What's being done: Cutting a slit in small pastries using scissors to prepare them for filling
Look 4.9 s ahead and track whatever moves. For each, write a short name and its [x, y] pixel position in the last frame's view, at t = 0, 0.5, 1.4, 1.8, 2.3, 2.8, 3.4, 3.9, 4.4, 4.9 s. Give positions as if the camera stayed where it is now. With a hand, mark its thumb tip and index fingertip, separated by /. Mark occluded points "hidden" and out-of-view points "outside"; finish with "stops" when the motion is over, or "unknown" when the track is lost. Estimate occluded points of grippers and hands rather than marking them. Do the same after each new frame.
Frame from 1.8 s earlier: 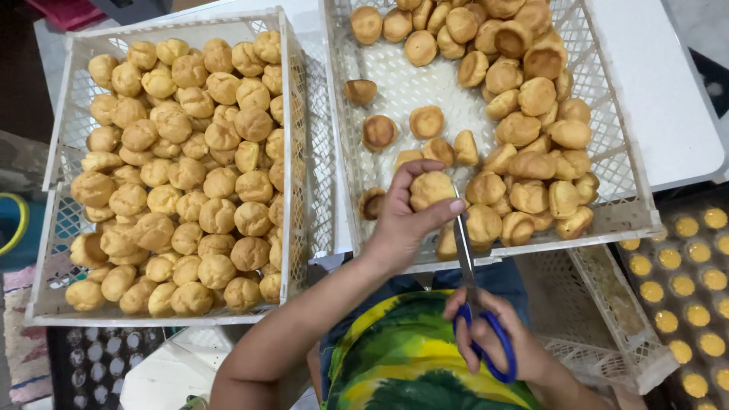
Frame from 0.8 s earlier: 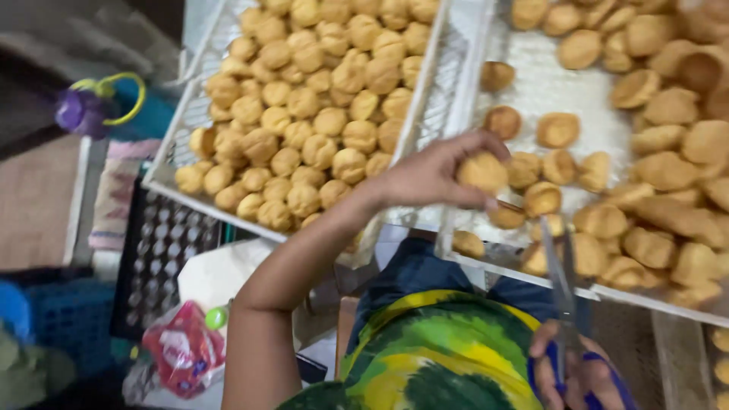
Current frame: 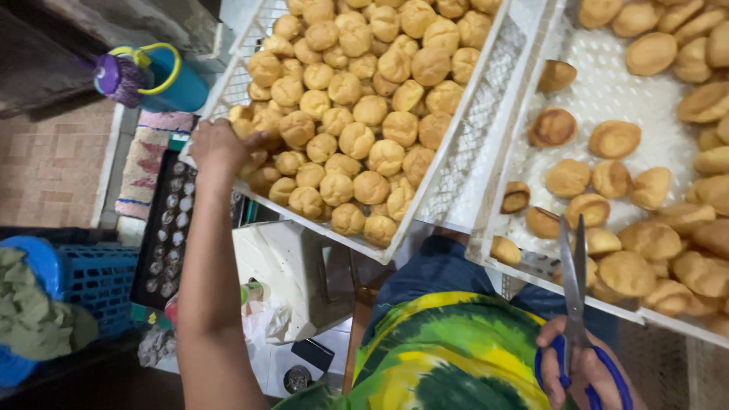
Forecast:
blue-handled scissors: [574, 325] [626, 345] [657, 352] [598, 321] [586, 313] [581, 304] [589, 297] [606, 309] [599, 311] [641, 322]
small golden pastry: [611, 179] [611, 179] [631, 172] [601, 178] [590, 158] [591, 162] [605, 204] [615, 201] [615, 208] [531, 115]
left hand: [266, 131]/[227, 129] [531, 180]/[545, 122] [628, 152]/[649, 151] [625, 177]/[624, 156] [601, 130]/[595, 131] [607, 150]/[602, 139] [624, 194]/[613, 188] [625, 238]/[640, 188] [617, 246]/[646, 191] [545, 150]/[544, 92]
right hand: [588, 354]/[538, 342] [628, 377]/[577, 352] [646, 376]/[602, 354] [589, 349]/[551, 327] [589, 347]/[541, 316] [588, 341]/[535, 308] [584, 322]/[544, 296] [627, 347]/[554, 318] [607, 338]/[553, 324] [653, 355]/[590, 337]

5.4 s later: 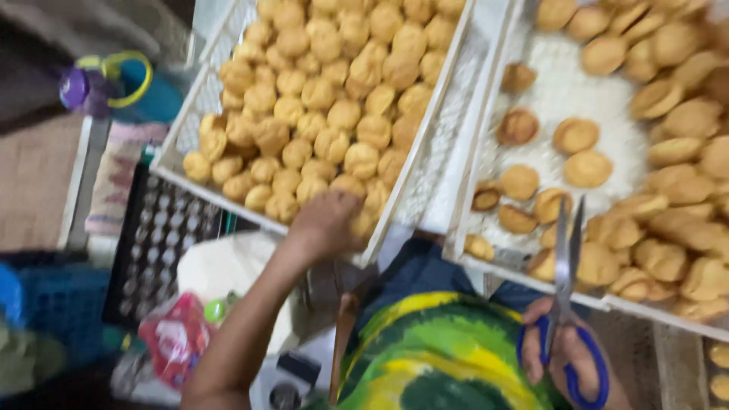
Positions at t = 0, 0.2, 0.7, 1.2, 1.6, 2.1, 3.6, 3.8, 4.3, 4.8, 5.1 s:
blue-handled scissors: [562, 305] [563, 307] [576, 321] [635, 344] [594, 328] [556, 341] [571, 338] [569, 339] [592, 343] [555, 331] [550, 334]
small golden pastry: [588, 169] [588, 169] [588, 169] [593, 175] [579, 191] [537, 193] [543, 243] [545, 243] [485, 215] [360, 184] [381, 181]
left hand: [360, 238]/[354, 211] [359, 250]/[356, 208] [491, 186]/[492, 154] [575, 191]/[605, 162] [593, 196]/[583, 165] [548, 196]/[536, 166] [556, 282]/[566, 224] [557, 282]/[570, 222] [485, 256]/[510, 184] [378, 192]/[368, 165] [391, 194]/[372, 159]
right hand: [569, 332]/[524, 319] [567, 332]/[526, 319] [576, 349]/[535, 334] [628, 371]/[587, 352] [607, 369]/[544, 331] [569, 380]/[516, 344] [599, 384]/[528, 359] [587, 375]/[529, 361] [613, 377]/[551, 362] [568, 353]/[522, 348] [563, 359]/[517, 351]

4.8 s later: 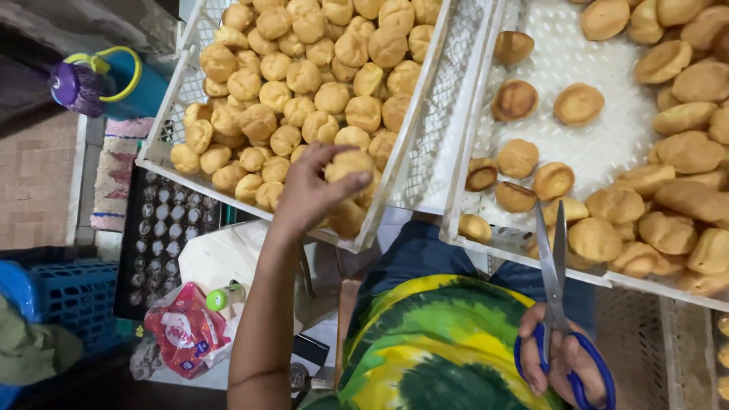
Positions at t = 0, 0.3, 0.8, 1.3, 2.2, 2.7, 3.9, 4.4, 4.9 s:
blue-handled scissors: [555, 312] [549, 316] [581, 329] [603, 321] [549, 288] [546, 281] [554, 274] [576, 276] [562, 283]
small golden pastry: [350, 170] [372, 165] [364, 167] stops
small golden pastry: [579, 104] [579, 104] [579, 104] [626, 131] [542, 135] [541, 143] [554, 177] [559, 174] [555, 184]
left hand: [368, 177]/[358, 149] [383, 178]/[363, 142] [550, 136]/[585, 106] [639, 140]/[637, 95] [558, 133]/[560, 106] [556, 136]/[553, 121] [568, 175]/[562, 158] [566, 205]/[586, 159] [551, 224]/[591, 156]
right hand: [567, 335]/[521, 330] [562, 342]/[516, 334] [586, 360]/[542, 347] [606, 350]/[560, 331] [557, 322]/[509, 296] [555, 313]/[505, 291] [553, 294]/[514, 282] [600, 310]/[531, 298] [575, 309]/[525, 305]

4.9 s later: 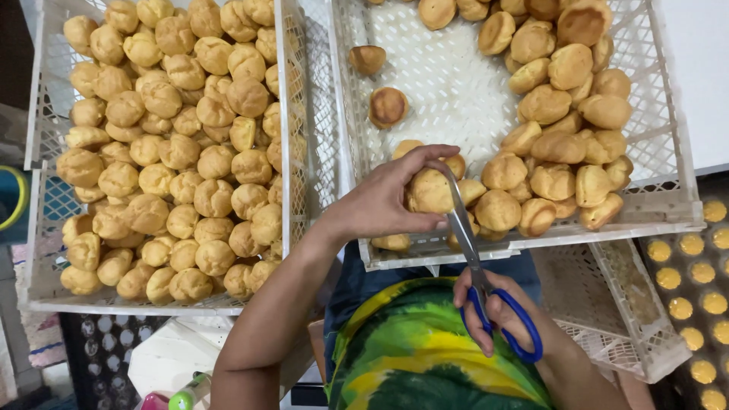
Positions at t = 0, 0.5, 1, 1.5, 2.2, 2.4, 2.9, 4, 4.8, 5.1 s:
blue-handled scissors: [477, 276] [491, 285] [482, 290] [467, 282] [486, 283] [495, 295] [500, 294] [518, 296] [475, 298] [473, 302]
small golden pastry: [432, 191] [400, 162] [395, 162] [402, 173] [427, 186] [413, 164] [335, 125] [272, 184] stops
small golden pastry: [407, 149] [407, 149] [407, 149] [407, 149] [407, 149] [407, 149] [407, 149] [415, 165] [403, 174] [408, 184]
left hand: [446, 227]/[456, 151] [399, 133]/[411, 138] [371, 112]/[416, 134] [391, 131]/[418, 138] [444, 241]/[453, 165] [435, 179]/[433, 148] [333, 133]/[338, 87] [430, 146]/[436, 139] [409, 167]/[404, 141] [415, 177]/[409, 153]
right hand: [491, 303]/[458, 305] [515, 315]/[470, 321] [498, 321]/[461, 323] [495, 307]/[455, 321] [520, 280]/[482, 312] [534, 290]/[491, 333] [536, 312]/[503, 342] [544, 331]/[506, 341] [498, 343]/[449, 320] [494, 345]/[450, 320]

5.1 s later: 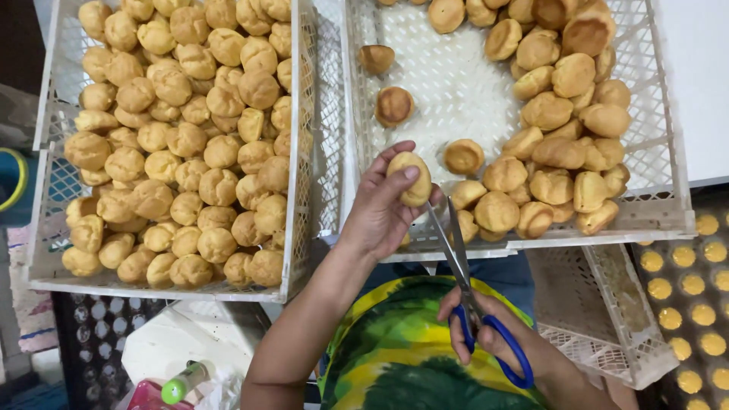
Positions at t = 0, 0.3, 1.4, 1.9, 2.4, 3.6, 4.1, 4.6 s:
blue-handled scissors: [467, 294] [467, 290] [471, 305] [483, 297] [525, 293] [467, 274] [461, 267] [471, 259]
small golden pastry: [409, 179] [432, 210] [392, 218] [261, 88] [259, 127] stops
small golden pastry: [465, 225] [465, 225] [465, 225] [465, 225] [465, 225] [418, 135] [428, 158] [450, 178]
left hand: [416, 172]/[412, 149] [441, 207]/[436, 179] [407, 251]/[418, 180] [291, 115]/[269, 96] [448, 187]/[467, 142] [433, 125]/[434, 102] [440, 132]/[438, 143] [466, 166]/[463, 159]
right hand: [486, 335]/[444, 312] [481, 323]/[441, 310] [497, 342]/[481, 310] [498, 321]/[465, 328] [522, 326]/[491, 313] [475, 316]/[441, 293] [460, 301]/[436, 284] [468, 287]/[442, 277]

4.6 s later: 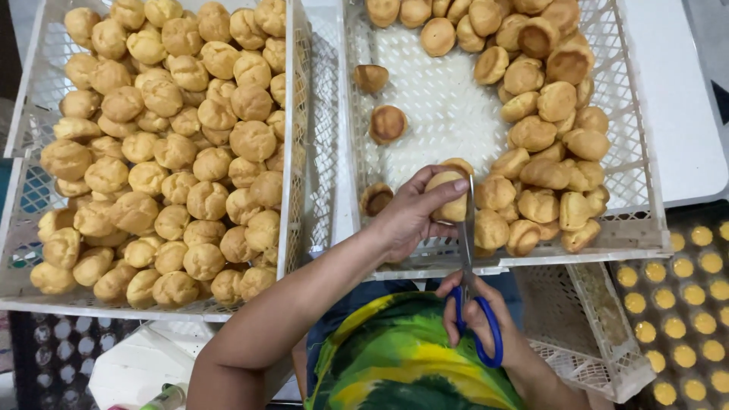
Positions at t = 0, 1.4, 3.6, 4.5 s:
blue-handled scissors: [468, 277] [472, 284] hidden [471, 311]
small golden pastry: [448, 196] [255, 88] hidden hidden
small golden pastry: [437, 36] [437, 36] [474, 38] [435, 183]
left hand: [463, 185]/[459, 178] [287, 98]/[262, 76] [465, 45]/[468, 19] [442, 170]/[435, 151]
right hand: [467, 304]/[439, 294] [484, 300]/[449, 307] unknown

